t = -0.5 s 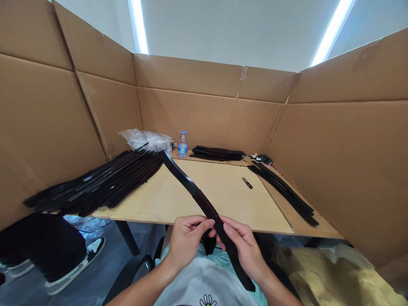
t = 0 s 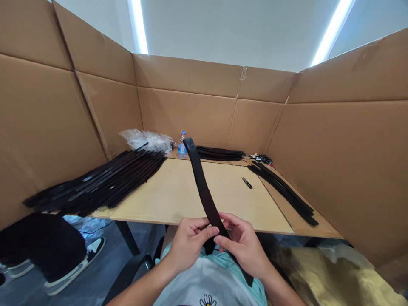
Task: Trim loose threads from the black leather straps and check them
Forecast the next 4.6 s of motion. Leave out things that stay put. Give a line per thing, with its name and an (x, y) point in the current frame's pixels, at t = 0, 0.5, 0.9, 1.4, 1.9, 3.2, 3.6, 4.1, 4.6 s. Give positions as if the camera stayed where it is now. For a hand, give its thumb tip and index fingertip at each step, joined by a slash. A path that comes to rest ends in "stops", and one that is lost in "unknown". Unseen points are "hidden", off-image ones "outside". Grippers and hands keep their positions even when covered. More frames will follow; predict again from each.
left hand: (223, 228)/(227, 231) (218, 224)/(214, 246) (221, 230)/(214, 234) (220, 227)/(219, 237) (220, 228)/(218, 247) (223, 235)/(226, 254) (220, 227)/(218, 244) (219, 224)/(214, 230) (220, 224)/(221, 225)
right hand: (214, 239)/(212, 216) (217, 231)/(224, 231) (220, 227)/(218, 226) (214, 242)/(220, 234) (225, 221)/(230, 235) (215, 249)/(226, 238) (215, 241)/(224, 234) (217, 227)/(217, 223) (212, 235)/(208, 227)

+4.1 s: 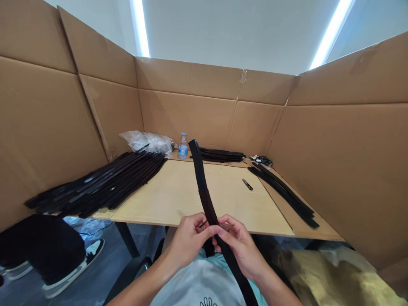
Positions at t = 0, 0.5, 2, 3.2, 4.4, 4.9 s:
left hand: (220, 226)/(215, 232) (221, 226)/(222, 227) (217, 222)/(215, 232) (218, 224)/(217, 238) (219, 223)/(215, 241) (224, 234)/(225, 229)
right hand: (218, 228)/(217, 225) (213, 237)/(209, 229) (221, 225)/(220, 224) (224, 223)/(227, 230) (217, 228)/(208, 219) (208, 253)/(210, 215)

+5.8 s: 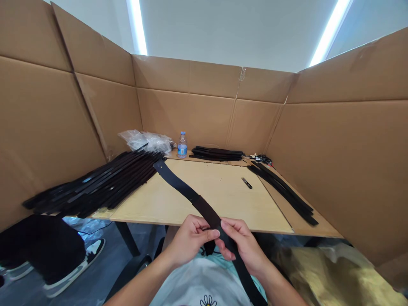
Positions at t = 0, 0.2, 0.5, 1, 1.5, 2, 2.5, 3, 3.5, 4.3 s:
left hand: (225, 234)/(229, 240) (227, 236)/(231, 237) (222, 229)/(225, 243) (224, 239)/(227, 233) (220, 226)/(214, 242) (224, 235)/(228, 235) (225, 232)/(222, 254) (218, 222)/(216, 238) (222, 234)/(226, 236) (218, 224)/(218, 232)
right hand: (219, 221)/(216, 236) (220, 221)/(220, 239) (224, 220)/(216, 235) (213, 255)/(207, 221) (221, 230)/(210, 221) (214, 246)/(208, 224) (223, 219)/(219, 246) (221, 224)/(211, 227) (210, 247)/(206, 228) (220, 222)/(211, 211)

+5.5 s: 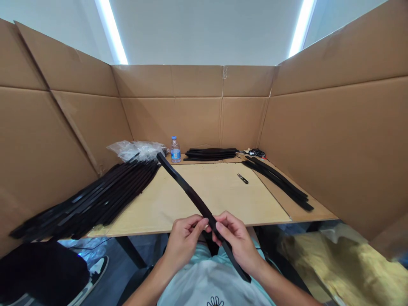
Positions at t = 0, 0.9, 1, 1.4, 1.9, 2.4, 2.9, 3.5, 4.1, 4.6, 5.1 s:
black leather strap: (210, 218) (208, 217) (205, 221) (209, 218) (204, 220) (213, 221) (208, 216) (206, 216) (200, 218) (208, 216) (199, 218)
left hand: (211, 222)/(212, 232) (212, 223)/(211, 232) (214, 226)/(215, 230) (212, 223)/(211, 243) (214, 227)/(217, 231) (215, 227)/(209, 248) (209, 217)/(209, 234) (208, 218)/(201, 237) (211, 225)/(214, 232) (211, 221)/(208, 244) (213, 223)/(213, 229)
right hand: (216, 223)/(214, 226) (214, 229)/(211, 223) (212, 234)/(208, 216) (213, 228)/(211, 232) (211, 239)/(208, 220) (209, 243)/(222, 233) (213, 234)/(213, 223) (211, 233)/(209, 214) (214, 229)/(207, 220) (212, 231)/(218, 233) (208, 238)/(212, 232)

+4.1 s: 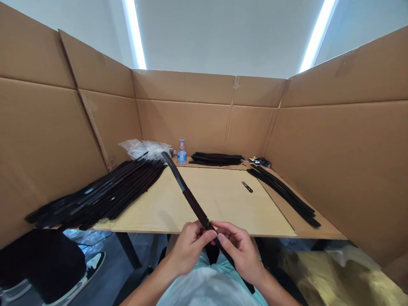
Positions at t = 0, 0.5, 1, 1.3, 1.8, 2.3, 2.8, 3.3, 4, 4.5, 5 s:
black leather strap: (205, 222) (213, 220) (204, 221) (209, 219) (205, 217) (211, 218) (208, 214) (211, 216) (207, 217) (210, 215) (214, 215)
left hand: (216, 230)/(217, 238) (216, 226)/(212, 249) (218, 228)/(217, 234) (218, 227)/(217, 242) (215, 226)/(211, 238) (215, 225)/(210, 245) (213, 222)/(209, 237) (215, 224)/(209, 244) (218, 229)/(216, 239) (215, 224)/(210, 242) (218, 226)/(212, 245)
right hand: (219, 234)/(211, 225) (217, 236)/(222, 239) (213, 243)/(217, 237) (210, 248)/(214, 229) (220, 237)/(215, 229) (211, 246)/(215, 236) (219, 231)/(214, 224) (214, 239)/(215, 229) (215, 242)/(214, 221) (220, 229)/(219, 231) (214, 239)/(213, 234)

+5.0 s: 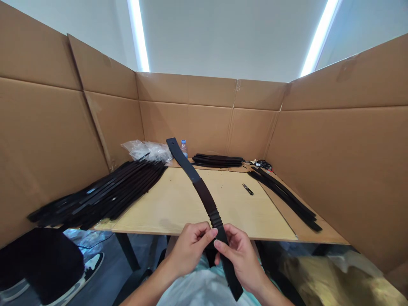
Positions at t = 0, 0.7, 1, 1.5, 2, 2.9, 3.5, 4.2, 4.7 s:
left hand: (219, 229)/(213, 248) (218, 232)/(207, 246) (220, 234)/(210, 248) (218, 232)/(204, 243) (217, 229)/(214, 248) (216, 228)/(211, 246) (219, 234)/(212, 252) (216, 230)/(205, 249) (222, 243)/(214, 249)
right hand: (214, 241)/(214, 236) (213, 249)/(213, 232) (217, 239)/(223, 237) (215, 249)/(216, 226) (225, 235)/(221, 238) (224, 235)/(222, 238) (222, 234)/(219, 241) (215, 248)/(219, 238) (223, 244)/(217, 233)

